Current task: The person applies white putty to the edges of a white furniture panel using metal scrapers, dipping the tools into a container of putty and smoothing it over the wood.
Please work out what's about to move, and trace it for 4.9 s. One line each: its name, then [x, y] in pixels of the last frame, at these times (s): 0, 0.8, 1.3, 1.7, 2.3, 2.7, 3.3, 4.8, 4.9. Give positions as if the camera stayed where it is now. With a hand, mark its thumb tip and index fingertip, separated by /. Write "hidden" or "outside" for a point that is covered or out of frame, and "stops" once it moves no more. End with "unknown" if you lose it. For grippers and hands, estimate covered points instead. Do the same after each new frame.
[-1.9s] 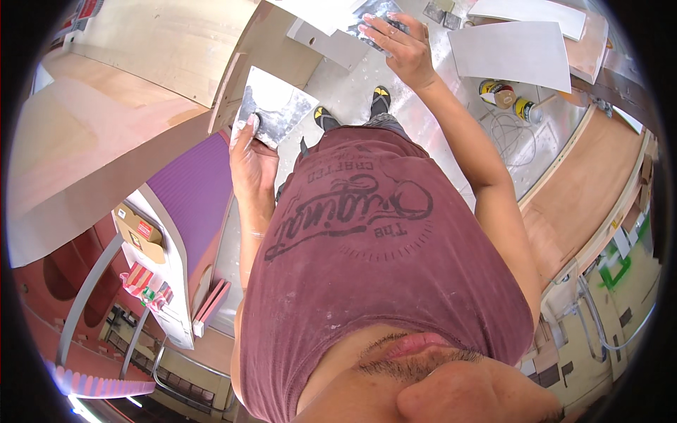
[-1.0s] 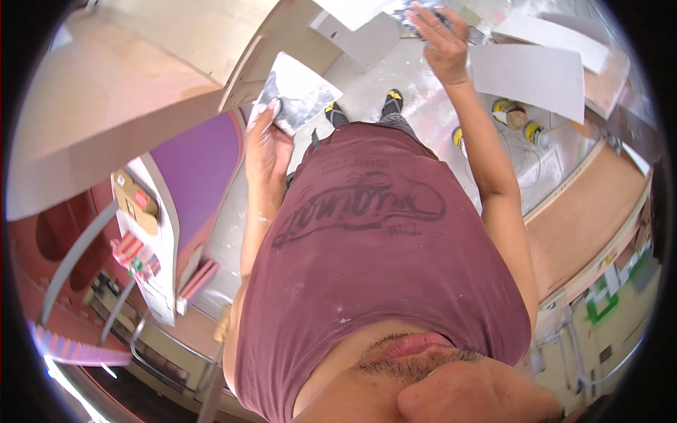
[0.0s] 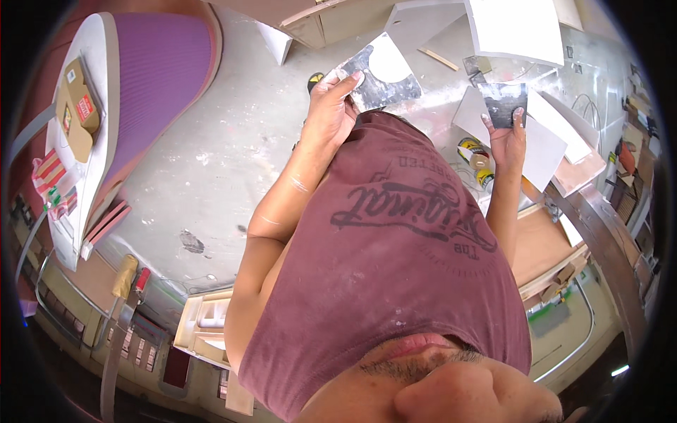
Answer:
metal scraper with black grip: [505, 104] [516, 89] [498, 60] [488, 60] [476, 63] [472, 63] [497, 64] [516, 65] [515, 63]
left hand: [359, 72]/[364, 62] [355, 69]/[358, 60] [362, 73]/[366, 61] [358, 71]/[364, 62] [347, 71]/[352, 60] [345, 69]/[352, 59] [351, 66]/[354, 56] stops
right hand: [520, 110]/[510, 97] [514, 108]/[514, 84] [491, 78]/[492, 62] [479, 74]/[478, 59] [468, 78]/[467, 65] [464, 82]/[462, 66] [488, 77]/[489, 61] [511, 75]/[513, 61] [508, 71]/[512, 57]

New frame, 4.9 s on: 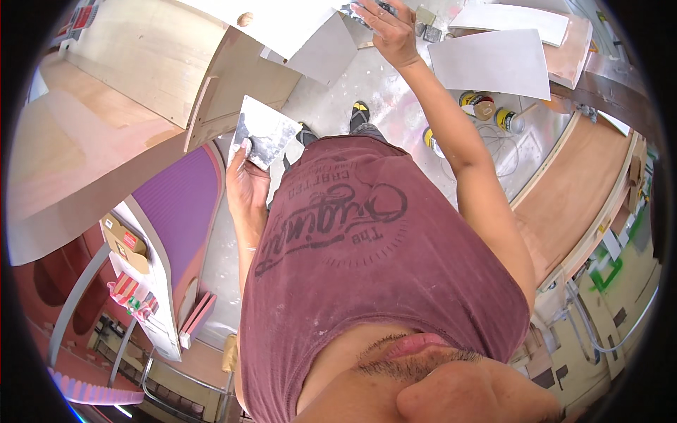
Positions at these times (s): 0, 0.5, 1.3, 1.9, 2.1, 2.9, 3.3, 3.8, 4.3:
metal scraper with black grip: [367, 10] [374, 9] [379, 1] hidden hidden hidden hidden [345, 60] outside
right hand: [371, 22]/[357, 9] [377, 21]/[364, 9] [387, 12]/outside outside outside outside [340, 32]/[331, 26] [360, 71]/[354, 52] [429, 1]/outside

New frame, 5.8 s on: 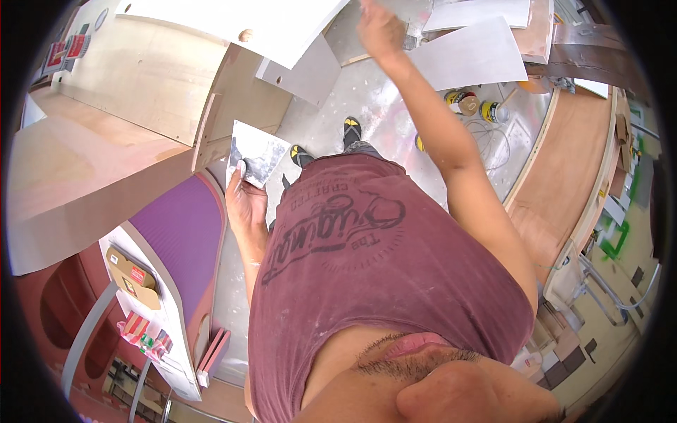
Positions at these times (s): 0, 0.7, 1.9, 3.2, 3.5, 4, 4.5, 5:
wide metal scraper with putty blob: [256, 152] [257, 153] [257, 151] [269, 140] [257, 144] [255, 144] [253, 144] [249, 152]
metal scraper with black grip: hidden [316, 44] [289, 80] [330, 64] [310, 55] [300, 64] [293, 70] [357, 23]
left hand: [237, 164]/[239, 154] [239, 166]/[241, 155] [239, 163]/[241, 152] [253, 152]/[251, 138] [238, 158]/[239, 145] [234, 158]/[237, 145] [233, 158]/[235, 146] [228, 164]/[230, 152]
right hand: [364, 12]/[364, 5] [330, 65]/[317, 43] [311, 98]/[301, 79] [333, 63]/[332, 58] [319, 75]/[313, 61] [309, 83]/[303, 66] [301, 88]/[296, 69] [360, 27]/[360, 15]

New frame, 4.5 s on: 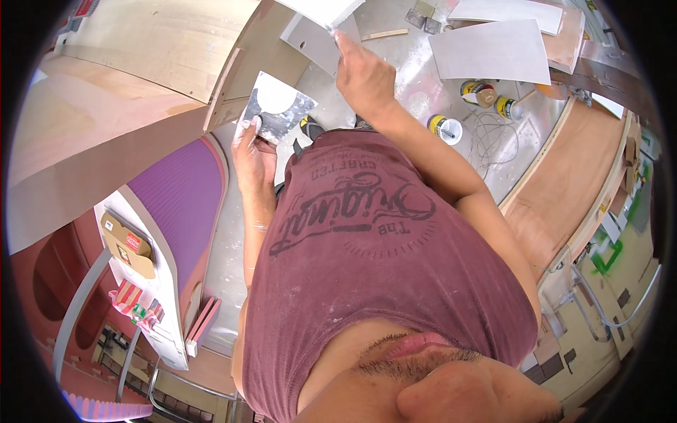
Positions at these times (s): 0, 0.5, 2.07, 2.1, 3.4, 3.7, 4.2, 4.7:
wide metal scraper with putty blob: [277, 107] [270, 114] [265, 113] [265, 113] [264, 111] [267, 113] [266, 111] [301, 76]
metal scraper with black grip: [333, 33] outside hidden hidden [342, 47] [387, 9] [338, 55] [346, 46]
left hand: [253, 119]/[256, 107] [246, 126]/[249, 113] [241, 125]/[245, 118] [242, 125]/[245, 119] [241, 124]/[245, 111] [244, 124]/[248, 111] [242, 123]/[247, 110] [274, 87]/[277, 74]
right hand: [340, 53]/[336, 33] [405, 2]/outside outside outside [351, 63]/[344, 44] [392, 16]/[396, 2] [341, 66]/[340, 48] [356, 57]/[348, 43]

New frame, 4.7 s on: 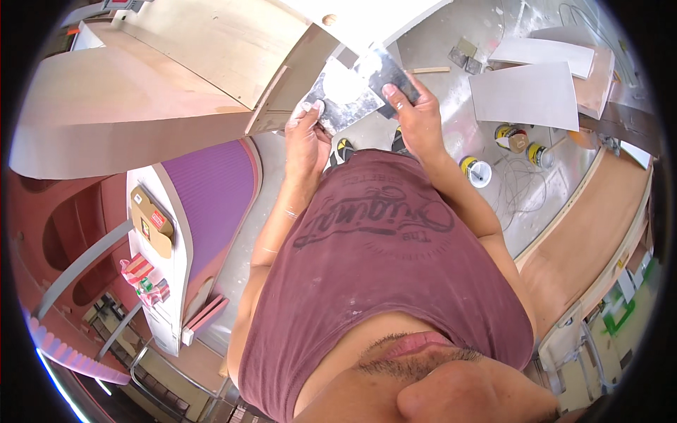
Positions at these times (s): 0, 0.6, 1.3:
wide metal scraper with putty blob: [343, 96] [352, 100] [298, 115]
metal scraper with black grip: [385, 75] [388, 62] [297, 91]
left hand: [317, 103]/[322, 91] [324, 103]/[330, 88] [286, 128]/[287, 117]
right hand: [393, 85]/[387, 72] [420, 50]/[396, 45] [397, 38]/[391, 44]

